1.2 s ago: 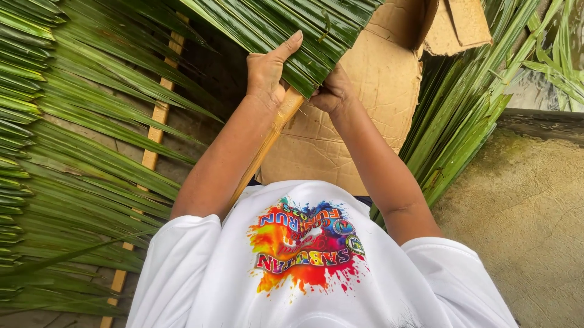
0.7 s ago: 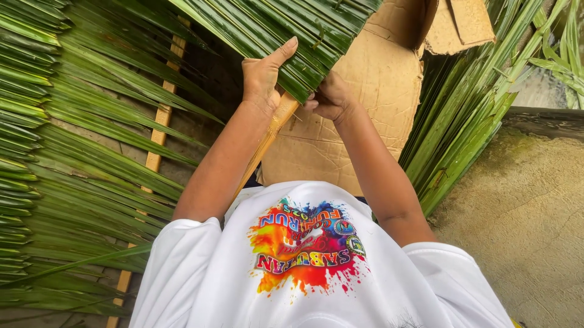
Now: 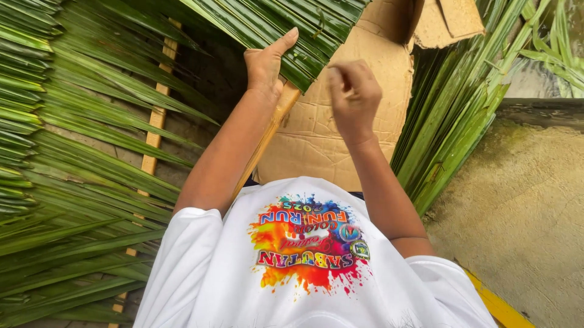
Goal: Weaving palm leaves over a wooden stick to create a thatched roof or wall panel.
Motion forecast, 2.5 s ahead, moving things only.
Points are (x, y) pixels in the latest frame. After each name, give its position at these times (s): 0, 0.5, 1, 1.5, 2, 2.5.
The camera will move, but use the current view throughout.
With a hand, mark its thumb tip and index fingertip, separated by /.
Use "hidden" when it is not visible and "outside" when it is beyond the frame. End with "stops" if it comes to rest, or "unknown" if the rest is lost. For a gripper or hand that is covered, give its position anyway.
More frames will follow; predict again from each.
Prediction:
woven palm leaf panel on a wooden stick: (290, 27) (296, 22) (294, 27) (289, 30) (285, 27) (294, 10)
thin pale stitching strip: hidden hidden (295, 76) (295, 100) (296, 97) hidden
left hand: (298, 34)/(258, 60) (307, 38)/(271, 66) (303, 41)/(291, 59) (295, 39)/(279, 61) (296, 37)/(289, 46) (303, 19)/(294, 24)
right hand: (325, 71)/(324, 68) (303, 69)/(306, 73) (291, 74)/(294, 82) (253, 129)/(263, 140) (260, 141)/(259, 135) outside

